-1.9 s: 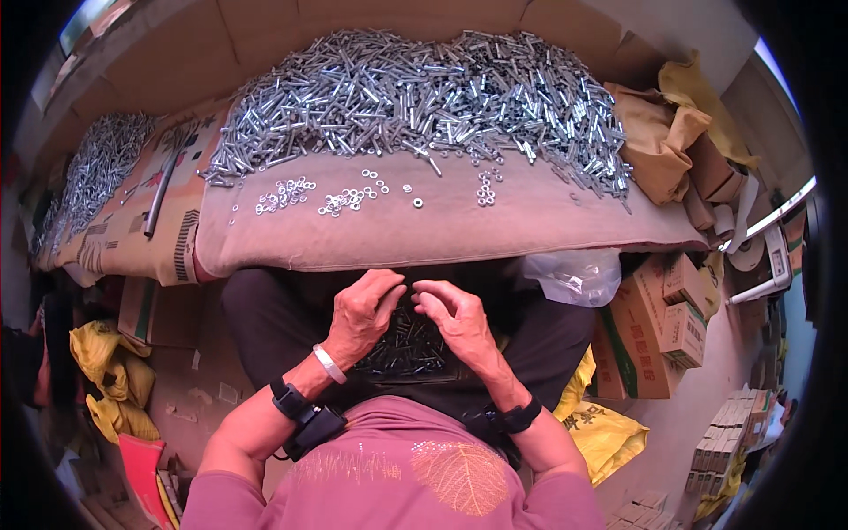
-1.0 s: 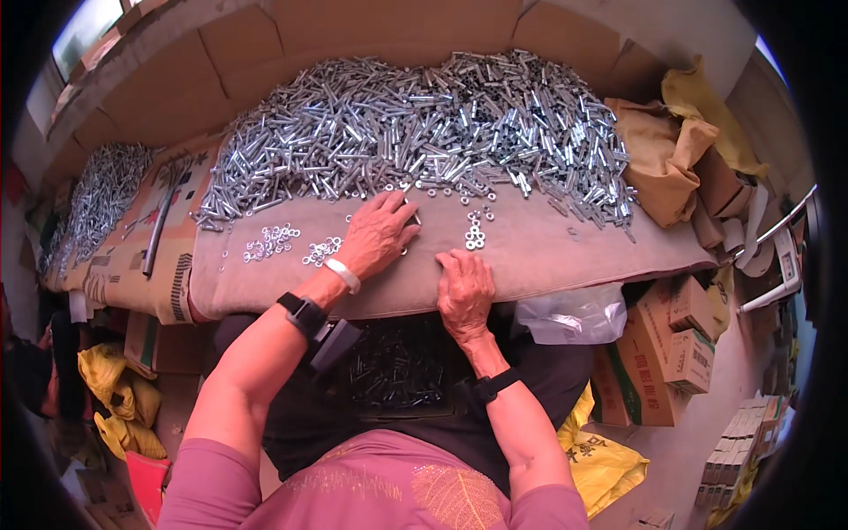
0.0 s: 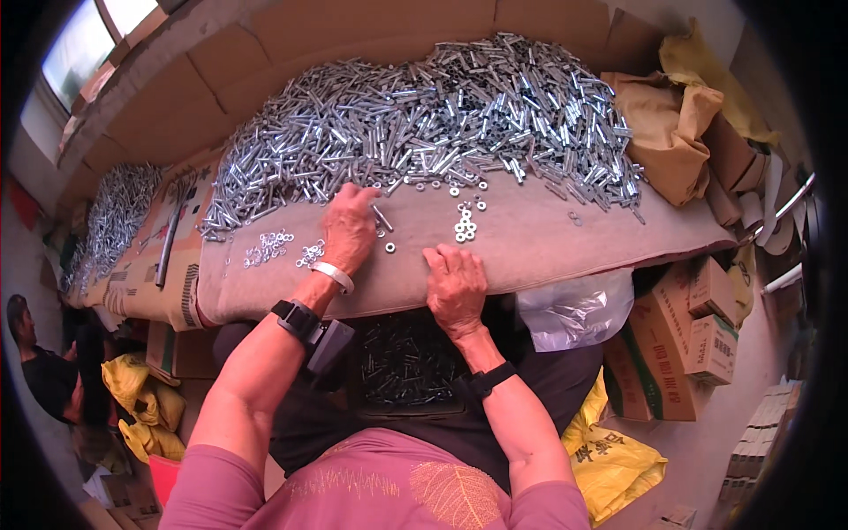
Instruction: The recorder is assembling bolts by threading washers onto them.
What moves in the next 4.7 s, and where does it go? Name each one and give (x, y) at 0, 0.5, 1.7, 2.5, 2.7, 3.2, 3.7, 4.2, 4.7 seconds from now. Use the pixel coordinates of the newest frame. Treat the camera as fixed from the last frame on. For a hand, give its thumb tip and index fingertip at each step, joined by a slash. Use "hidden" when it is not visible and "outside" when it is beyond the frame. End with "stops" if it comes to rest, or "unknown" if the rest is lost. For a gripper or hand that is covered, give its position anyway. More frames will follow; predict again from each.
left hand: (368, 208)/(369, 196) (357, 197)/(355, 195) (398, 195)/(395, 193) (451, 166)/(448, 167) (467, 185)/(468, 183) (385, 196)/(382, 195) (450, 158)/(446, 159) (483, 190)/(483, 188) (398, 186)/(394, 187)
right hand: (435, 269)/(431, 250) (435, 269)/(432, 251) (429, 271)/(428, 253) (525, 228)/(524, 219) stops

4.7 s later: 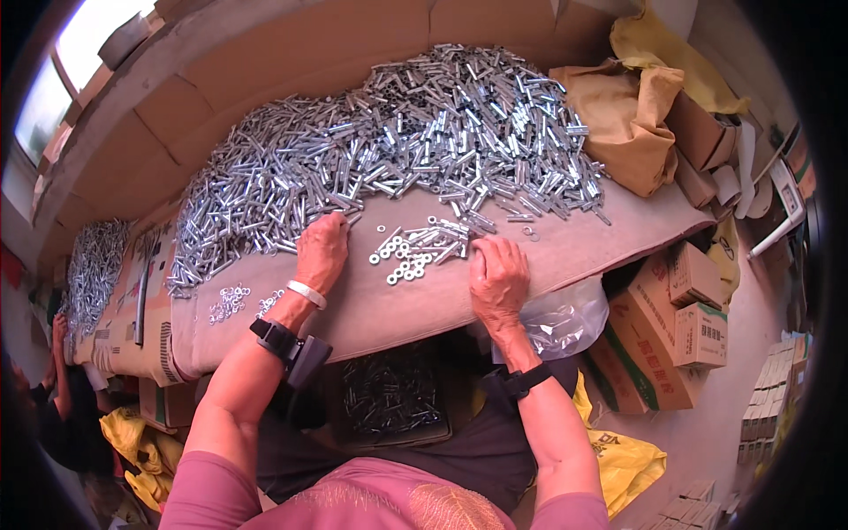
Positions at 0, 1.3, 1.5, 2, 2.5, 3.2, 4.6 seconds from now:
thin silver bolt: hidden (365, 253) (358, 273) hidden hidden hidden hidden
left hand: (346, 225)/(343, 226) (350, 254)/(351, 255) (343, 273)/(344, 273) (377, 236)/(373, 232) (414, 231)/(405, 226) (346, 182)/(340, 148) (387, 184)/(395, 176)

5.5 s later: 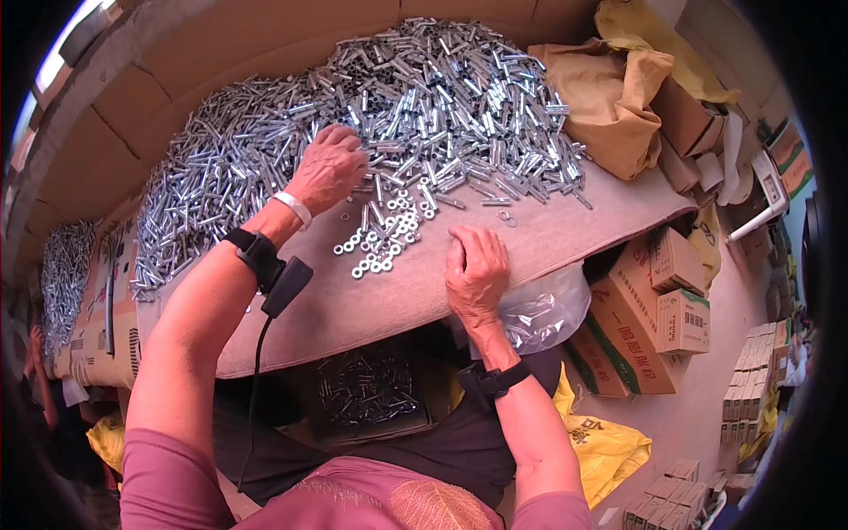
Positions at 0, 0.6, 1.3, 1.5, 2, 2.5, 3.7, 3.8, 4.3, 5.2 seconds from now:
left hand: (362, 171)/(364, 164) (419, 190)/(431, 178) (413, 224)/(420, 200) (400, 252)/(412, 230) (335, 196)/(349, 185) (366, 188)/(384, 183) (369, 168)/(371, 163) (377, 177)/(379, 171) (390, 204)/(390, 196) (358, 182)/(355, 176)

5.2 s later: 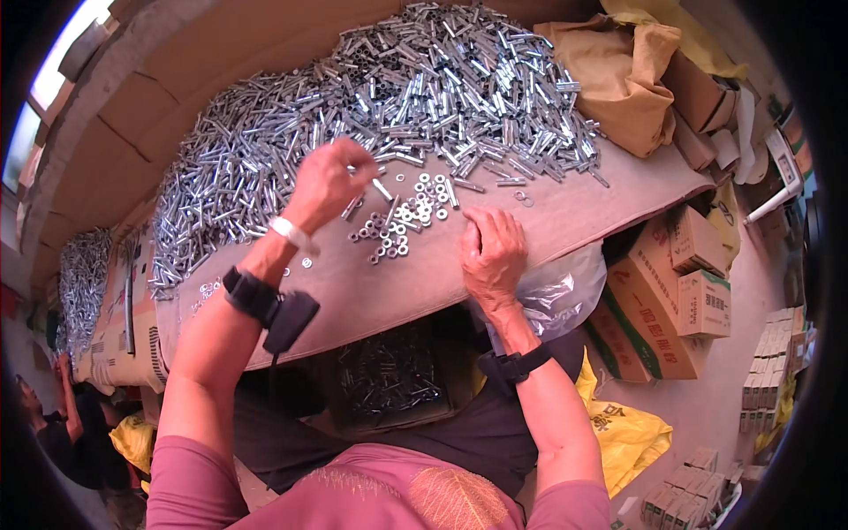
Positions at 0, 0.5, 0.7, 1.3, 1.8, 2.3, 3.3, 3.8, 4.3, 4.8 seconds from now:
left hand: (367, 168)/(364, 163) (392, 229)/(384, 218) (392, 228)/(383, 216) (298, 154)/(276, 136) (213, 380)/(211, 373) (233, 385)/(229, 377) (227, 351)/(218, 340) (272, 309)/(260, 290) (301, 309)/(284, 274) (523, 429)/(529, 397)
right hand: (473, 226)/(471, 212) (473, 221)/(471, 210) (472, 220)/(470, 208) (470, 218)/(467, 208) (460, 195)/(475, 176) (449, 182)/(452, 164) (383, 260)/(395, 219) (435, 359)/(441, 329) (509, 409)/(513, 382) (584, 441)/(592, 427)

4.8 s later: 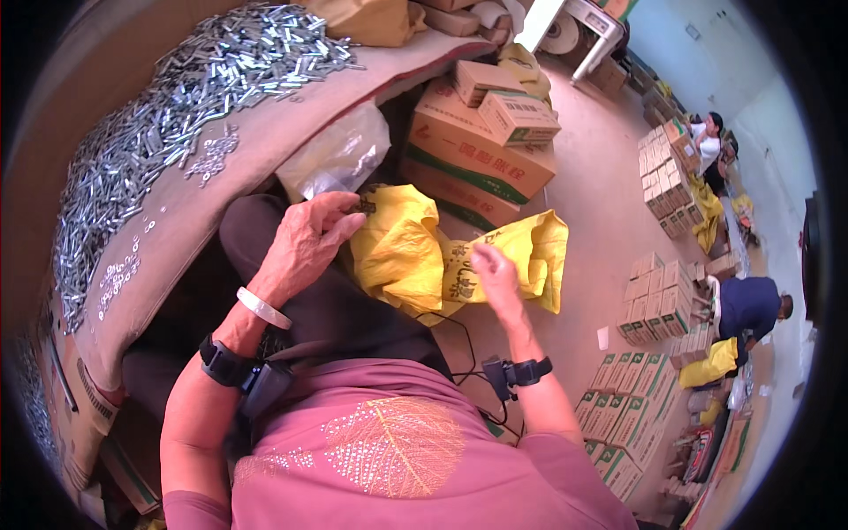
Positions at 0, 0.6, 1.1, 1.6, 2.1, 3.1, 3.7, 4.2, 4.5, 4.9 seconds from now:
yellow woven sack with printed characters: (519, 262) (519, 262) (498, 264) (475, 263) (471, 253) (476, 252) (481, 244) (491, 243) (483, 244) (480, 246)
left hand: (357, 221)/(351, 201) (448, 277)/(458, 256) (446, 263)/(430, 269) (432, 258)/(423, 272) (442, 282)/(431, 289) (450, 297)/(438, 296) (476, 288)/(454, 296) (518, 288)/(491, 288) (505, 286)/(477, 290) (498, 272)/(478, 293)
right hand: (470, 257)/(473, 247) (512, 278)/(536, 259) (432, 296)/(431, 284) (467, 275)/(460, 272) (462, 290)/(463, 286) (449, 309)/(451, 305) (448, 313)/(450, 310) (450, 318)/(453, 315) (452, 319)/(454, 315) (455, 312)/(457, 309)

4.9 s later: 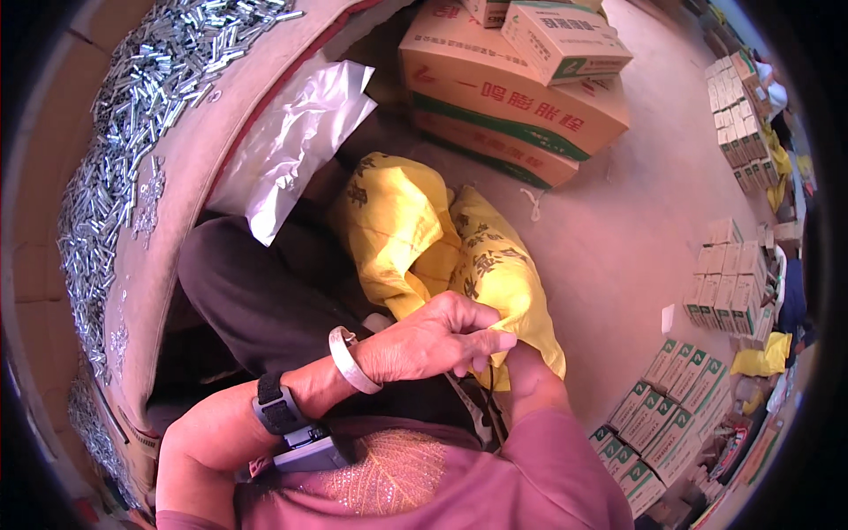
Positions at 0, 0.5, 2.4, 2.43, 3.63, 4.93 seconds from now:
yellow woven sack with printed characters: (501, 285) (529, 304) (395, 443) stops
round shallow metal dish: hidden hidden (165, 247) (154, 253) (95, 340) (33, 280)
batch of silver flat washers: hidden hidden (208, 204) (192, 212) (125, 320) (135, 324)
left hand: (520, 341)/(487, 366) (501, 312)/(488, 324) (125, 393)/(129, 383) (121, 399)/(123, 388) (102, 353)/(105, 359) (131, 346)/(122, 331)
right hand: (497, 291)/(500, 285) (501, 278)/(501, 269) (171, 256)/(176, 240) (157, 258)/(163, 246) (87, 323)/(81, 317) unknown

